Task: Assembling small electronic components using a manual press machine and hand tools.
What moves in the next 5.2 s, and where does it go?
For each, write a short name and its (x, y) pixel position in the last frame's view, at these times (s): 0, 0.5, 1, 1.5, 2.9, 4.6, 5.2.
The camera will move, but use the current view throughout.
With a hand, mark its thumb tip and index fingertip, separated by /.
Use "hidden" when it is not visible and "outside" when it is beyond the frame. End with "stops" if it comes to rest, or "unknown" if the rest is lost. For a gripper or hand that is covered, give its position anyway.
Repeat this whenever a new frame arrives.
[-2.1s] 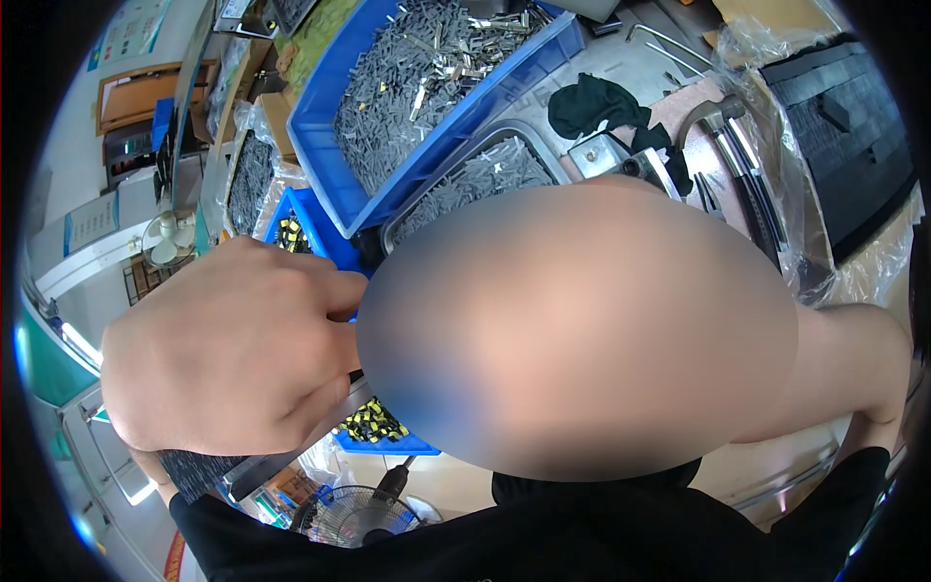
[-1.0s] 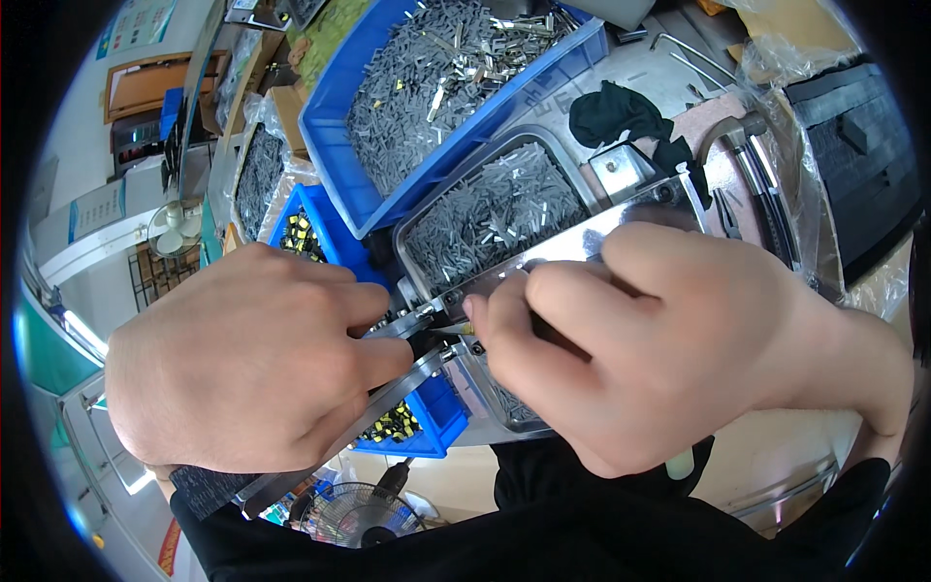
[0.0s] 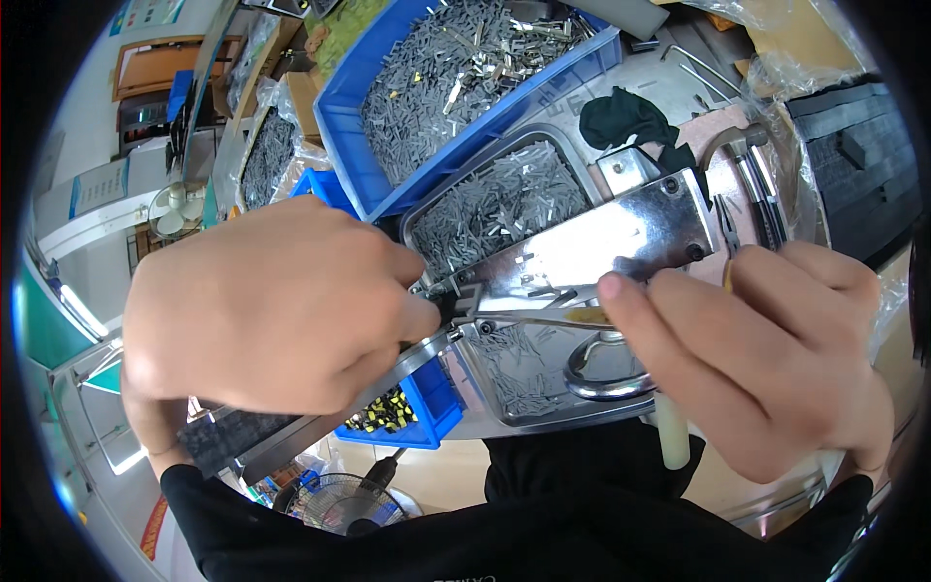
metal tweezers with yellow-wrapped grip: (570, 319) (634, 323) (648, 365) (548, 554) hidden hidden hidden
left hand: (358, 345)/(379, 326) (418, 301)/(416, 300) (417, 359)/(471, 276) (372, 451)/(397, 399) (549, 435)/(545, 410) (503, 401)/(516, 379) (450, 419)/(444, 410)
right hand: (686, 332)/(642, 297) (732, 327)/(693, 322) (746, 363)/(709, 359) (715, 501)/(659, 563) (841, 309)/(860, 269) (571, 384)/(540, 360) (580, 485)/(557, 479)

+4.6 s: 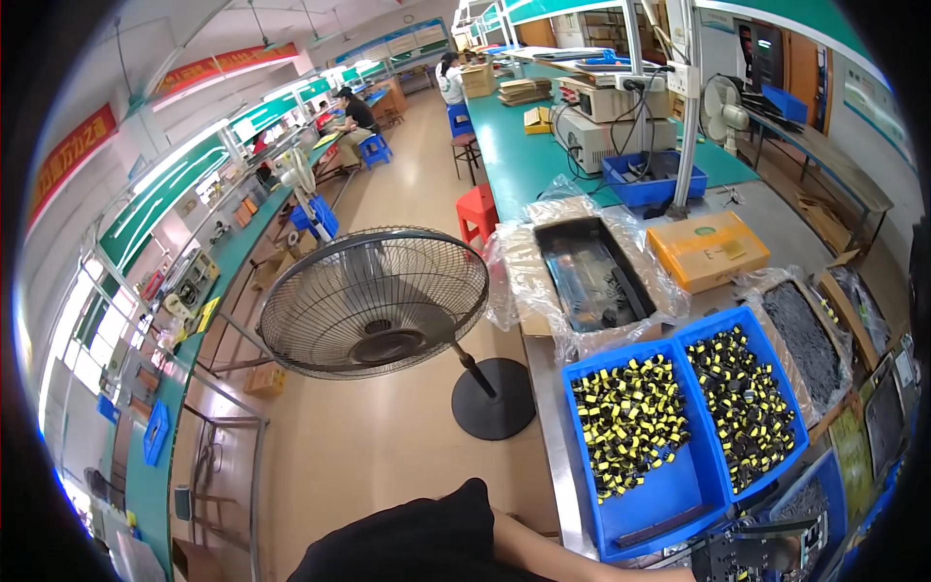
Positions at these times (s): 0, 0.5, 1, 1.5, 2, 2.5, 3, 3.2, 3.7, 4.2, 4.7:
small black and yellow transformer: (734, 572) (734, 572) (734, 572) (734, 572) (735, 570) (736, 567) (736, 564) (734, 567) (729, 573) (723, 580) outside
left hand: outside (639, 581)/(646, 575) (616, 513)/(634, 505) unknown

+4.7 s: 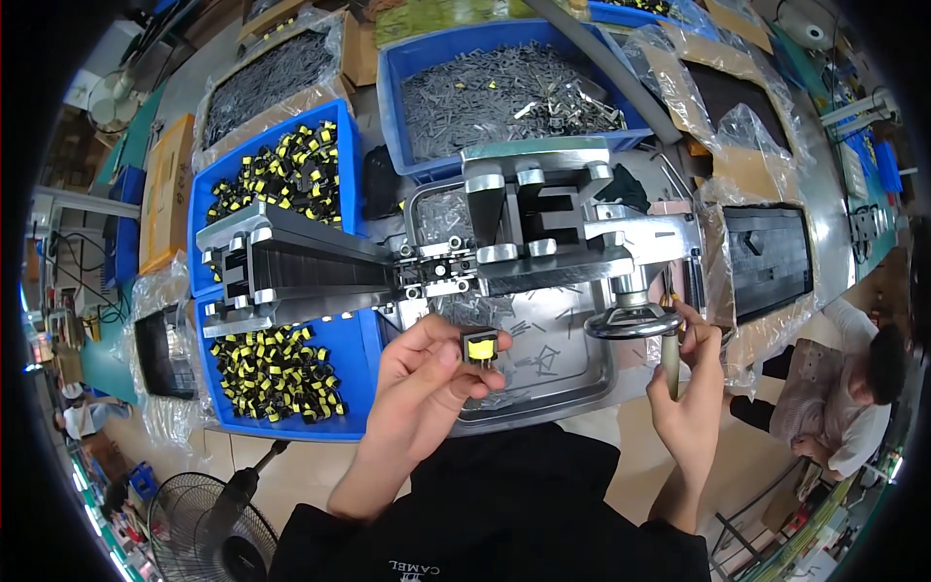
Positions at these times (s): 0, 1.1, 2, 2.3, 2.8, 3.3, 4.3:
small black and yellow transformer: (480, 346) (379, 393) (364, 348) (361, 336) hidden hidden hidden
press handwheel with cream handle: (634, 323) hidden (662, 329) (662, 329) (662, 329) hidden hidden
left hand: (438, 342)/(459, 340) (360, 411)/(373, 384) (313, 351)/(317, 325) (342, 336)/(338, 322) (423, 334)/(409, 321) (470, 309)/(466, 292) (487, 290)/(481, 257)
right hand: (666, 370)/(686, 345) (653, 361)/(659, 309) (397, 309)/(396, 257) (402, 291)/(408, 262) (479, 374)/(474, 348) (670, 371)/(684, 355) (671, 367)/(678, 362)

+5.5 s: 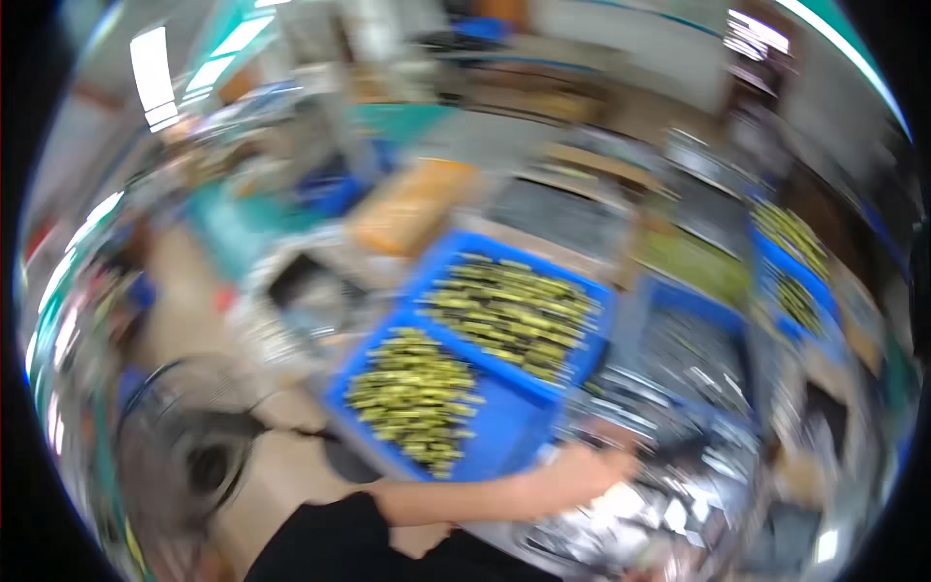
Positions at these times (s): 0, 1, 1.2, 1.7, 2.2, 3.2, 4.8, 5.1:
press handwheel with cream handle: hidden (669, 507) (663, 503) (683, 524) stops
left hand: (598, 481)/(603, 470) (516, 464)/(523, 459) (528, 474)/(530, 465) (522, 473)/(523, 465) (480, 434)/(484, 429) (442, 437)/(460, 425) (423, 439)/(428, 431) (471, 457)/(481, 450)
right hand: (625, 571)/(640, 562) (613, 526)/(665, 505) (609, 531)/(661, 505) (613, 547)/(653, 526) (537, 438)/(565, 419) (543, 419)/(547, 427) (791, 558)/(798, 561) (792, 553)/(800, 555)

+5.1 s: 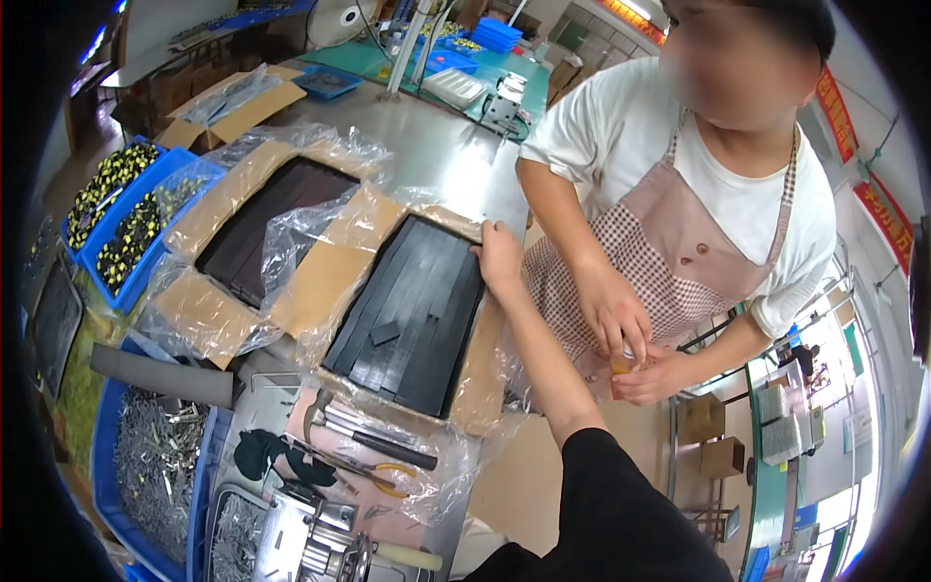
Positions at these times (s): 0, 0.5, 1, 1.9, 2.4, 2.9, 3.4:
thin dark metal lamination: hidden hidden (454, 267) (426, 565) outside outside hidden
right hand: (475, 247)/(486, 235) (477, 244)/(478, 239) (455, 271)/(457, 266) (449, 556)/(436, 551) outside outside outside/(433, 577)

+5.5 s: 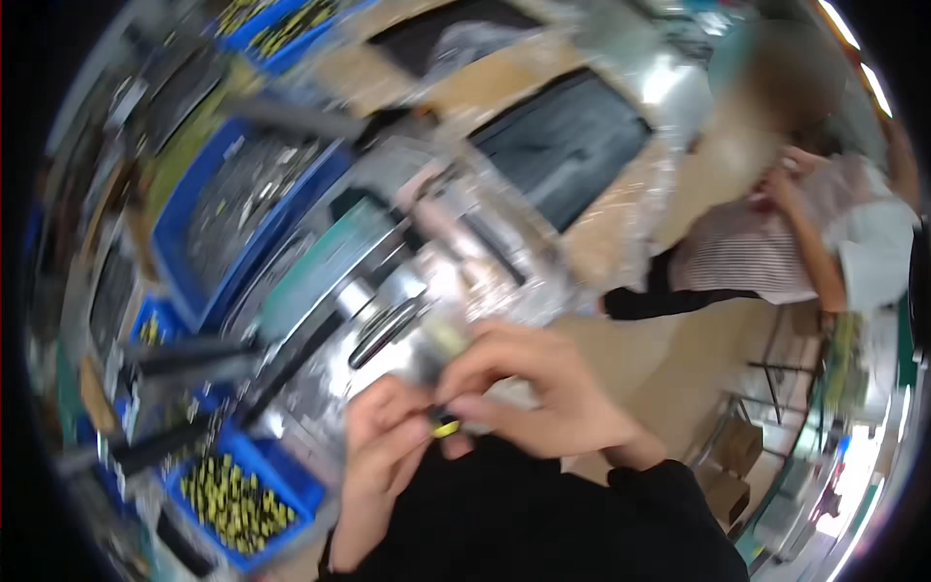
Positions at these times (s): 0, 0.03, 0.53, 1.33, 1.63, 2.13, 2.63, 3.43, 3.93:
small black and yellow transformer: (445, 422) (447, 420) (437, 433) (455, 431) (466, 439) (455, 448) (457, 438) (438, 438) (417, 436)
left hand: (396, 424)/(404, 402) (409, 418)/(416, 406) (417, 437)/(426, 419) (436, 431)/(443, 424) (448, 439)/(454, 423) (442, 449)/(444, 438) (436, 437)/(430, 422) (435, 451)/(426, 419) (419, 445)/(403, 421)
right hand: (450, 408)/(436, 400) (459, 406)/(443, 395) (459, 422)/(444, 403) (473, 422)/(463, 405) (479, 435)/(471, 417) (476, 445)/(469, 431) (475, 437)/(466, 427) (459, 442)/(452, 421) (439, 437)/(430, 419)

